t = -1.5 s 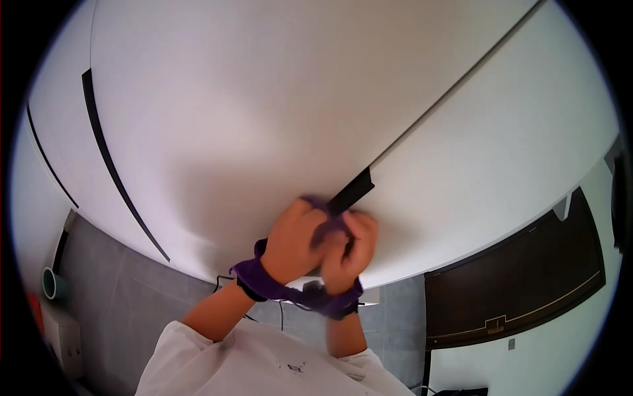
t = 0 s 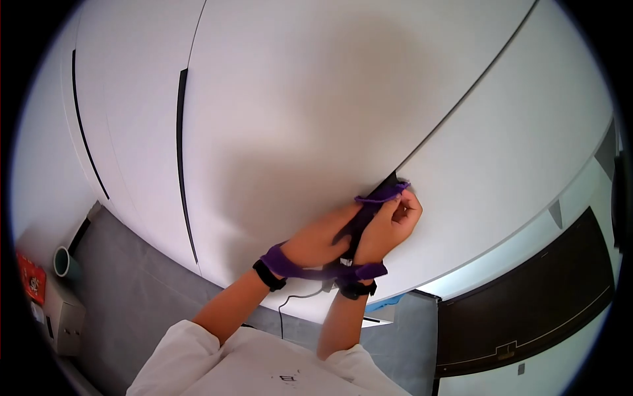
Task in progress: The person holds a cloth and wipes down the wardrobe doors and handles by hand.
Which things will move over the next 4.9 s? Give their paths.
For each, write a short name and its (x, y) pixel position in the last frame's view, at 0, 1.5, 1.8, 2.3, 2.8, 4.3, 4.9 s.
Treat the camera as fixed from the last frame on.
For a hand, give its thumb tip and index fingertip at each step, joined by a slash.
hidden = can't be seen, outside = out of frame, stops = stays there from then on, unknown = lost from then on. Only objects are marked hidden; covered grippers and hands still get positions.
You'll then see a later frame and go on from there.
torn purple cloth: (364, 216) (366, 208) (353, 216) (303, 288) (349, 268) (359, 259) (334, 255)
left hand: (350, 238)/(362, 202) (363, 225)/(366, 208) (350, 241)/(349, 223) (312, 270)/(311, 250) (370, 217)/(378, 188) (365, 225)/(364, 217) (324, 265)/(329, 234)
right hand: (396, 196)/(403, 191) (379, 206)/(388, 204) (358, 217)/(372, 212) (312, 252)/(329, 246) (389, 200)/(404, 187) (378, 205)/(395, 199) (346, 226)/(355, 219)

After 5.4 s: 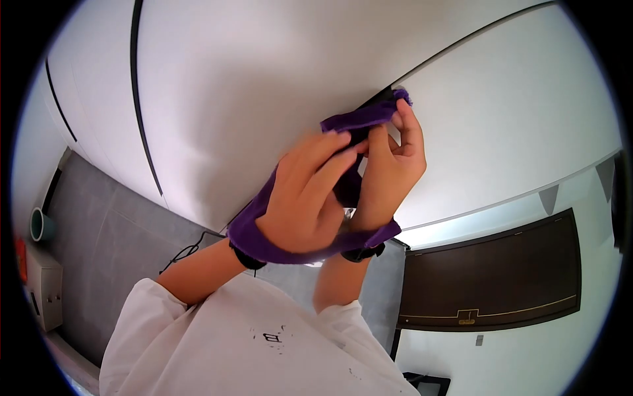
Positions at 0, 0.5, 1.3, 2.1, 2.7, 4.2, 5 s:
torn purple cloth: (354, 134) (360, 99) (285, 187) (317, 207) (267, 155) (331, 125) (250, 210)
left hand: (320, 188)/(347, 144) (342, 141)/(367, 96) (285, 161)/(302, 145) (389, 129)/(394, 97) (330, 149)/(335, 134) (356, 170)/(360, 123) (310, 176)/(308, 149)
right hand: (380, 119)/(399, 102) (366, 106)/(392, 103) (311, 150)/(330, 149) (381, 110)/(398, 103) (326, 149)/(344, 141) (359, 134)/(366, 134) (305, 156)/(330, 155)

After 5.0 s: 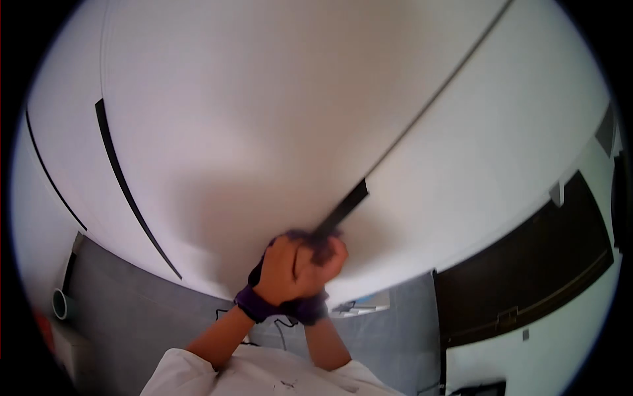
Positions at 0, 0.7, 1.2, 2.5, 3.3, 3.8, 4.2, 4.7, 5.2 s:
torn purple cloth: (267, 307) (294, 293) (315, 197) (298, 284) (322, 232) (325, 231) (320, 230) (332, 229) (343, 232)
left hand: (313, 268)/(306, 243) (289, 266)/(289, 244) (326, 233)/(332, 200) (288, 276)/(293, 243) (298, 221)/(325, 204) (295, 230)/(330, 214) (288, 231)/(320, 216) (286, 232)/(324, 220) (300, 239)/(341, 228)
right hand: (305, 248)/(328, 240) (312, 245)/(324, 241) (329, 210)/(347, 217) (318, 246)/(330, 236) (339, 218)/(358, 200) (340, 231)/(357, 202) (339, 231)/(351, 203) (346, 235)/(359, 207) (352, 249)/(366, 214)

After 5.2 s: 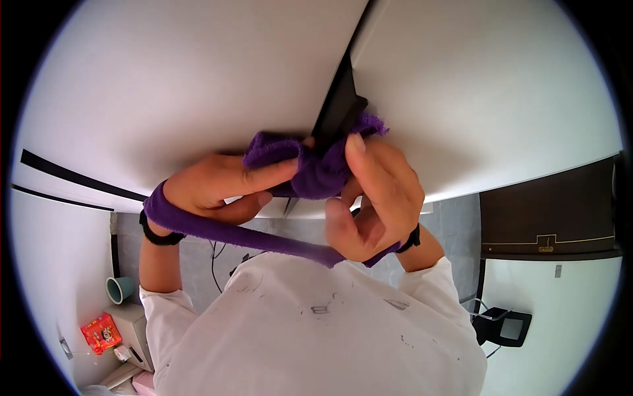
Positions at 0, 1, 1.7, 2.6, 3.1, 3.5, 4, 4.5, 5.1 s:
torn purple cloth: (312, 170) (274, 262) (265, 326) (191, 333) (142, 315) (113, 275) hidden hidden hidden
left hand: (256, 185)/(305, 165) (284, 263)/(281, 257) (253, 330)/(255, 325) (163, 328)/(158, 322) (119, 312)/(113, 306) (89, 265)/(85, 260) unknown
right hand: (337, 198)/(341, 139) (284, 262)/(289, 254) (272, 316)/(273, 315) (217, 328)/(216, 321) (175, 310)/(179, 307) (136, 262)/(136, 255) unknown

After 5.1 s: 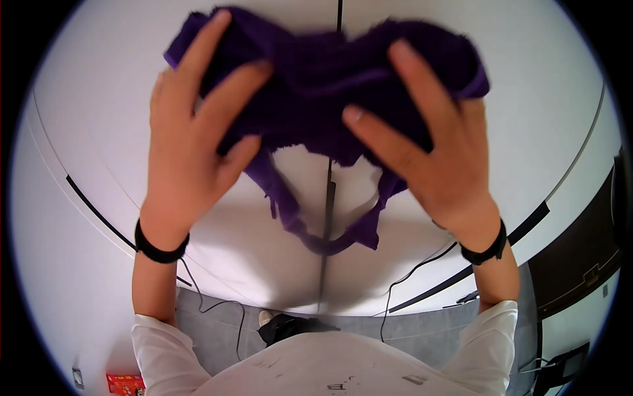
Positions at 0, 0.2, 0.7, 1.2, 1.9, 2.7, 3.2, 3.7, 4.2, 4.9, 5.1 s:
torn purple cloth: (321, 104) (312, 154) (328, 201) (322, 197) (328, 218) (305, 342) (324, 296) (314, 290) (311, 228) stops
left hand: (252, 130)/(257, 67) (259, 172)/(273, 146) (272, 238)/(289, 230) (309, 285)/(315, 272) (307, 342)/(309, 343) unknown
right hand: (389, 141)/(360, 112) (366, 193)/(353, 181) (356, 249)/(344, 241) (327, 286)/(322, 275) (315, 347)/(316, 344) unknown

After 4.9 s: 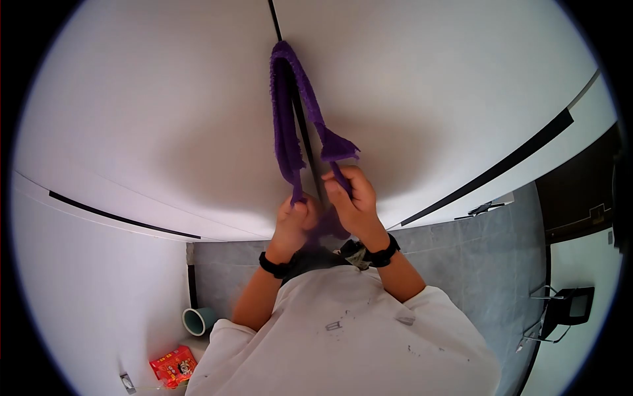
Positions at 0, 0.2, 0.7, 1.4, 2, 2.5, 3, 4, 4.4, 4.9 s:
torn purple cloth: (295, 134) (294, 138) (308, 176) (312, 211) (327, 218) (310, 213) (309, 254) (367, 163) (252, 116) (311, 298)
left hand: (298, 204)/(310, 209) (308, 204)/(308, 197) (297, 231)/(296, 228) (270, 246)/(274, 242) (251, 283)/(248, 271) (212, 222)/(217, 213) (235, 327)/(232, 311) (313, 201)/(278, 153) (304, 241)/(271, 196) (228, 284)/(220, 262)
right hand: (326, 186)/(325, 173) (329, 202)/(332, 189) (363, 219)/(363, 210) (374, 216)/(372, 207) (430, 250)/(419, 238) (476, 154)/(468, 147) (410, 307)/(398, 295) (415, 149)/(469, 113) unknown

